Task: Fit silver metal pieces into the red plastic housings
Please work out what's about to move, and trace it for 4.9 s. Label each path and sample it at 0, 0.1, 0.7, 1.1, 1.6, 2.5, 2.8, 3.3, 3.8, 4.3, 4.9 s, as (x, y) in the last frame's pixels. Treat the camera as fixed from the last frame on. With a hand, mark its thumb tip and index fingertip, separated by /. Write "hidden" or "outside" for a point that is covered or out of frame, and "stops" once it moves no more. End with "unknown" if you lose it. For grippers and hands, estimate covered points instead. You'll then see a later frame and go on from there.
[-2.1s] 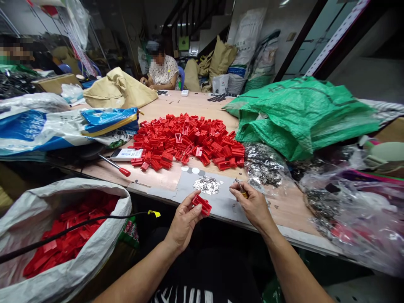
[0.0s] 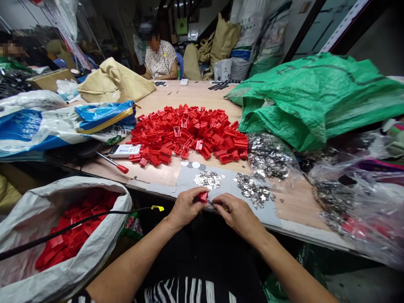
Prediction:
red plastic housing: (203, 196) (203, 196) (203, 197) (203, 197) (204, 197) (193, 212) (192, 216) (146, 192) hidden hidden hidden
red plastic housing: hidden hidden hidden hidden hidden hidden hidden hidden hidden (202, 155) (198, 209)
small yellow-handled screwdriver: (213, 205) (214, 205) (212, 203) (212, 205) (211, 202) (206, 213) (204, 216) hidden hidden hidden (212, 211)
left hand: (208, 204)/(212, 190) (208, 203)/(212, 190) (207, 202)/(209, 191) (207, 203)/(210, 191) (207, 203)/(210, 191) (188, 202)/(193, 204) (186, 206)/(189, 209) (181, 212)/(192, 207) (182, 212)/(190, 214) (190, 211)/(195, 214) (198, 208)/(197, 200)
right hand: (217, 204)/(212, 204) (217, 204)/(212, 205) (214, 202)/(209, 202) (215, 204)/(212, 205) (215, 202)/(210, 203) (203, 218)/(195, 203) (201, 215)/(192, 210) (143, 201)/(146, 196) (183, 173)/(179, 163) (207, 160)/(202, 157) (206, 220)/(199, 213)

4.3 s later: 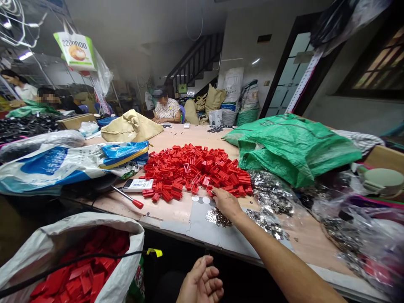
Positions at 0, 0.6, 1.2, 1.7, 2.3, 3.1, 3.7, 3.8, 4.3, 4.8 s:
red plastic housing: (210, 191) (217, 250) (219, 253) (217, 254) (218, 253) (222, 252) (226, 261) (225, 262) (229, 269) (227, 266)
small yellow-handled screwdriver: hidden (231, 252) (251, 222) (250, 229) (250, 234) (249, 244) (243, 250) (244, 252) (245, 260) (245, 257)
left hand: (205, 255)/(210, 259) (217, 248)/(213, 239) (222, 252)/(214, 236) (220, 253)/(213, 236) (221, 252)/(213, 235) (224, 249)/(220, 235) (220, 247)/(229, 251) (220, 247)/(228, 253) (225, 252)/(227, 257) (223, 251)/(223, 253)
right hand: (216, 196)/(211, 194) (227, 263)/(218, 255) (255, 227)/(255, 226) (253, 229)/(247, 228) (247, 231)/(243, 231) (238, 245)/(237, 248) (234, 248)/(231, 250) (236, 250)/(232, 249) (239, 256)/(235, 260) (238, 256)/(237, 266)

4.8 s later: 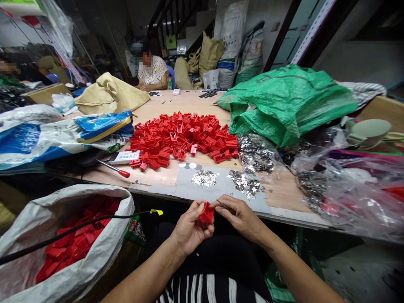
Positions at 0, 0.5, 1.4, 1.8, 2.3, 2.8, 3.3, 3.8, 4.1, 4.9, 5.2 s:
red plastic housing: (206, 214) (209, 216) (209, 210) (211, 215) (199, 201) (194, 198) (199, 198) (206, 202) (202, 197) (200, 194) (201, 194)
small yellow-handled screwdriver: (222, 206) (223, 202) (224, 203) (225, 205) (226, 175) (219, 169) (219, 198) (223, 204) (222, 197) (209, 199) (209, 200)
left hand: (204, 203)/(204, 205) (206, 204)/(207, 206) (215, 215)/(216, 203) (216, 221)/(217, 208) (201, 204)/(197, 191) (194, 197)/(191, 188) (201, 199)/(198, 184) (207, 205)/(205, 189) (207, 203)/(201, 190) (205, 200)/(207, 187) (205, 200)/(207, 188)
right hand: (216, 206)/(214, 213) (214, 206)/(218, 207) (213, 206)/(217, 204) (218, 212)/(216, 207) (222, 178)/(220, 177) (219, 173)/(218, 172) (212, 200)/(210, 202) (214, 211)/(213, 211) (218, 200)/(211, 196) (214, 200)/(207, 199) (214, 199)/(208, 200)

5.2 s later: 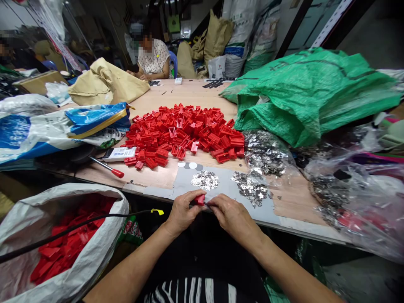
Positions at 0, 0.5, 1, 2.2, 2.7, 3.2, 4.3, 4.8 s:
red plastic housing: (200, 199) (200, 200) (197, 206) (185, 211) (184, 213) (174, 206) hidden hidden
small yellow-handled screwdriver: (209, 205) hidden hidden (195, 214) (193, 210) (185, 202) (97, 196) (160, 193)
left hand: (204, 206)/(207, 193) (206, 206)/(207, 194) (192, 198)/(192, 200) (180, 201)/(186, 203) (178, 203)/(181, 205) (168, 197)/(172, 199) (172, 203)/(179, 197) (181, 204)/(189, 204)
right hand: (214, 205)/(208, 206) (213, 205)/(208, 205) (213, 214)/(205, 198) (192, 221)/(184, 204) (190, 209)/(185, 212) (175, 209)/(177, 200) (90, 206)/(85, 196) (215, 166)/(213, 159)

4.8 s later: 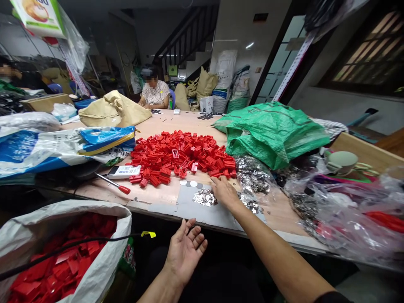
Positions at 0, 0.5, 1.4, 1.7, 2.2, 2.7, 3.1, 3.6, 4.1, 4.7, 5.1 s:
red plastic housing: hidden (203, 196) (208, 232) (208, 231) (209, 232) (206, 220) (207, 223) (208, 226) (212, 235) (218, 242) (204, 223)
small yellow-handled screwdriver: (172, 205) (210, 204) (234, 196) (235, 201) (235, 202) (234, 202) (223, 221) (233, 219) (227, 226) (230, 232) (224, 204)
left hand: (186, 220)/(193, 220) (192, 213)/(199, 215) (207, 226)/(206, 221) (207, 226)/(205, 220) (211, 229)/(206, 221) (211, 225)/(204, 213) (213, 229)/(210, 214) (214, 233)/(211, 217) (218, 239)/(216, 223) (222, 248)/(221, 231) (208, 228)/(202, 216)
right hand: (213, 185)/(211, 179) (207, 206)/(202, 204) (233, 196)/(234, 198) (235, 203)/(234, 204) (233, 189)/(232, 191) (226, 203)/(227, 206) (218, 222)/(215, 223) (222, 221)/(219, 221) (217, 229)/(223, 229) (226, 239)/(224, 236) (217, 209)/(218, 209)

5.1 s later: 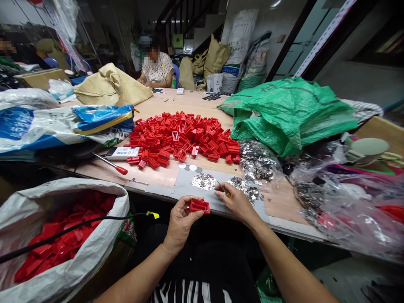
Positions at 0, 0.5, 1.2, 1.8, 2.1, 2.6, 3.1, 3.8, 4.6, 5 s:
red plastic housing: (199, 206) (195, 201) (200, 201) (204, 206) (204, 206) (200, 197) (201, 198) (202, 197) (195, 213) (192, 212)
small yellow-handled screwdriver: (223, 189) (214, 185) (216, 204) (220, 209) (221, 207) (216, 204) (211, 204) (209, 203) (207, 214) (203, 214)
left hand: (203, 211)/(198, 200) (198, 205)/(194, 194) (200, 201)/(198, 187) (203, 202)/(204, 191) (203, 203)/(204, 190) (205, 205)/(207, 192) (205, 204)/(210, 190) (206, 203)/(208, 192) (189, 202)/(194, 205) (185, 202)/(190, 206)
right hand: (216, 193)/(216, 193) (211, 187)/(211, 188) (213, 206)/(208, 209) (211, 212)/(212, 216) (213, 211)/(211, 207) (216, 205)/(211, 203) (215, 204)/(209, 204) (212, 204)/(208, 205) (207, 221)/(198, 205) (200, 219)/(192, 209)

